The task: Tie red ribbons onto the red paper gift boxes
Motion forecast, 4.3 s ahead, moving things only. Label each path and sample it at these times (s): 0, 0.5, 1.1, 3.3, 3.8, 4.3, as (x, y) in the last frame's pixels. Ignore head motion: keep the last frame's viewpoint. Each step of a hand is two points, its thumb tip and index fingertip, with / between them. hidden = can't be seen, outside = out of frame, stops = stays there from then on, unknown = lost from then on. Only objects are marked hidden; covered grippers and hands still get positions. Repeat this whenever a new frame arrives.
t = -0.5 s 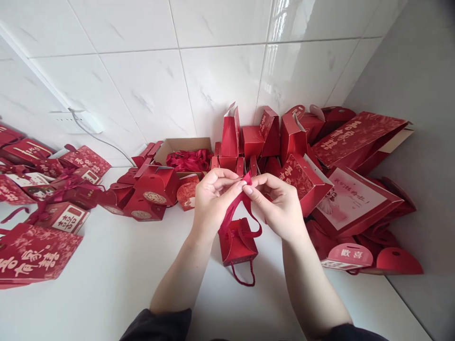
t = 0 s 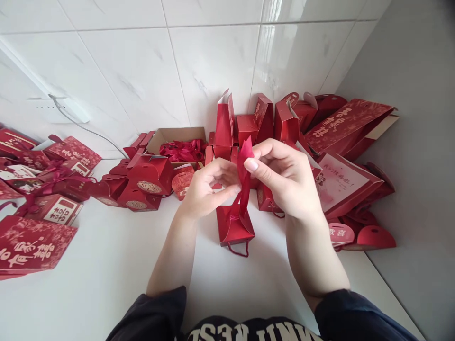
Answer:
small red gift box with cord handle: (235, 225) (245, 233) (253, 233) (242, 241) (239, 245) (239, 245)
red satin ribbon: (244, 182) (256, 195) (274, 187) (230, 220) (234, 221) (230, 223)
left hand: (242, 188)/(242, 175) (240, 226)/(259, 227) (254, 237)/(259, 224) (242, 237)/(245, 233) (238, 242)/(242, 232) (240, 240)/(241, 231)
right hand: (246, 162)/(248, 169) (264, 172)/(267, 178) (285, 168)/(287, 174) (248, 227)/(240, 225) (247, 237)/(246, 233) (241, 244)/(241, 241)

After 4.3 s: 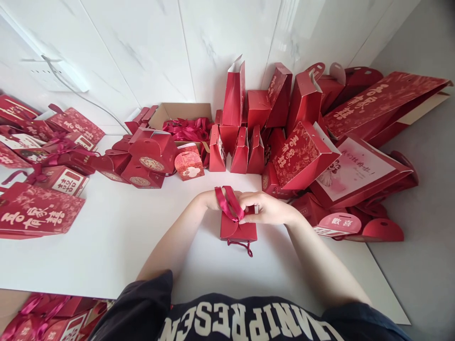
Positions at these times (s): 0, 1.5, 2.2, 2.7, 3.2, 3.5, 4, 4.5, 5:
red satin ribbon: (231, 205) (237, 202) (238, 204) (241, 203) (235, 204) (233, 204) (233, 204) (235, 204) (237, 206)
left hand: (240, 221)/(241, 213) (243, 228)/(243, 216) (241, 229)/(244, 220) (244, 223)/(247, 217) (245, 222)/(246, 216) (245, 223)/(251, 218) (247, 220)/(244, 217) stops
right hand: (240, 225)/(240, 221) (244, 223)/(244, 216) (244, 220)/(243, 216) (250, 220)/(248, 214) (231, 211)/(234, 218) (229, 200)/(228, 202) (233, 198)/(231, 200) (251, 210)/(247, 211) (254, 211)/(251, 211)

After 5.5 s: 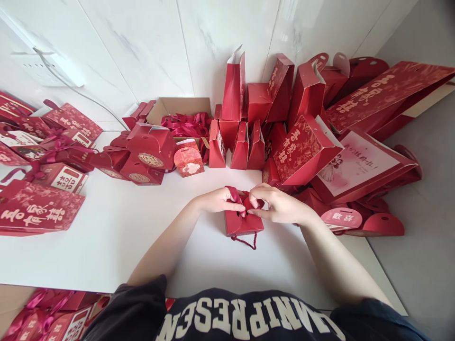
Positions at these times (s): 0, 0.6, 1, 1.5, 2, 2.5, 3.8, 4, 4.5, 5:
left hand: (247, 210)/(247, 217) (246, 201)/(254, 188) (245, 200)/(251, 194) (245, 202)/(245, 210) (247, 204)/(245, 216) (246, 203)/(245, 213) (245, 203)/(246, 208) (245, 203)/(245, 211) (243, 199)/(251, 190) (241, 209)/(243, 208)
right hand: (253, 210)/(258, 210) (251, 227)/(262, 224) (256, 210)/(267, 212) (250, 203)/(252, 205) (257, 201)/(258, 206) (263, 200)/(256, 202) (247, 210)/(250, 210) (251, 204)/(258, 204) (253, 222)/(249, 224) (251, 226)/(247, 225)

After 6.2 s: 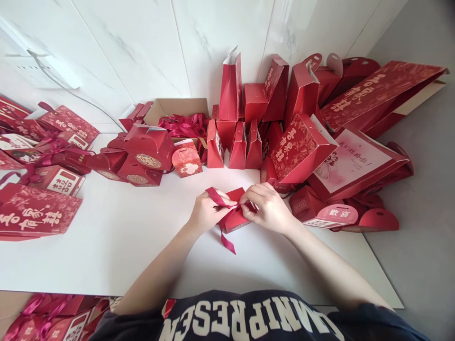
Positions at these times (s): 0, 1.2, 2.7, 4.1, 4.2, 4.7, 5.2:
red satin ribbon: (228, 209) (228, 211) (229, 210) (228, 209) (229, 208) (248, 205) (237, 206)
right hand: (246, 206)/(243, 207) (246, 207)/(244, 207) (248, 203)/(242, 199) (245, 204)/(245, 209) (245, 204)/(252, 212) (263, 190)/(277, 203) (243, 207)/(239, 207)

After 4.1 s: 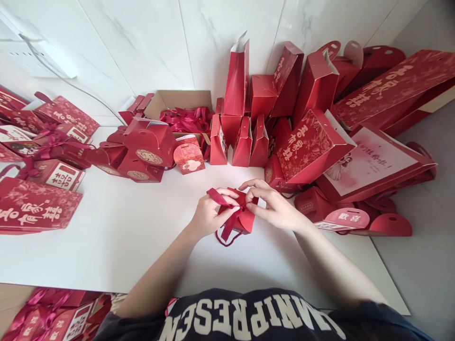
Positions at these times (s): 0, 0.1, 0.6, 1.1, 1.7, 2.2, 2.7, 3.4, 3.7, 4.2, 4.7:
red satin ribbon: (232, 209) (232, 208) (252, 206) (241, 207) (240, 209) (240, 213) (237, 215) (240, 215) (241, 212) stops
left hand: (235, 207)/(238, 207) (235, 208)/(238, 207) (236, 209)/(240, 208) (237, 211)/(242, 209) (239, 214)/(242, 214) (233, 216)/(239, 217) (216, 220)/(225, 228) (228, 226)/(218, 230) (232, 222)/(220, 230) (229, 213)/(213, 220) (229, 217)/(221, 225)
right hand: (249, 205)/(250, 210) (250, 205)/(257, 213) (270, 192)/(283, 205) (248, 208)/(243, 207) (248, 204)/(255, 211) (249, 203)/(263, 210) (249, 202)/(262, 211) (251, 200)/(259, 213) (252, 201)/(255, 213) (252, 203)/(262, 212) (254, 203)/(268, 212)

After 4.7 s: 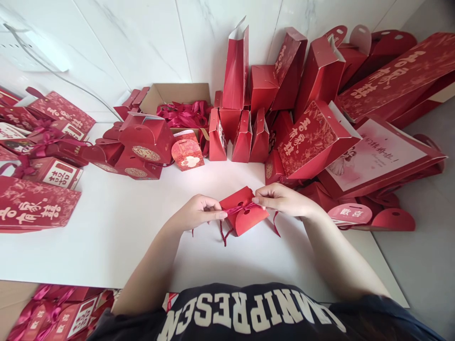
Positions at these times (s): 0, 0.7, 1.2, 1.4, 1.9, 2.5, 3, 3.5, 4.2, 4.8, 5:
small red gift box with cord handle: (244, 210) (237, 205) (234, 209) (235, 210) (232, 212) (234, 211) (234, 208) stops
left hand: (228, 214)/(220, 222) (222, 199)/(216, 211) (224, 210)/(214, 217) (223, 211)/(214, 217) (217, 207)/(210, 214) (219, 203)/(210, 210) (218, 201)/(209, 208) (219, 199)/(209, 206) (217, 200)/(208, 207) (222, 200)/(208, 210) (224, 203)/(208, 214)
right hand: (254, 200)/(268, 208) (251, 205)/(259, 216) (242, 204)/(258, 214) (243, 205)/(258, 217) (245, 204)/(257, 223) (248, 205)/(258, 224) (248, 202)/(258, 223) (249, 201)/(257, 220) (248, 203)/(255, 220) stops

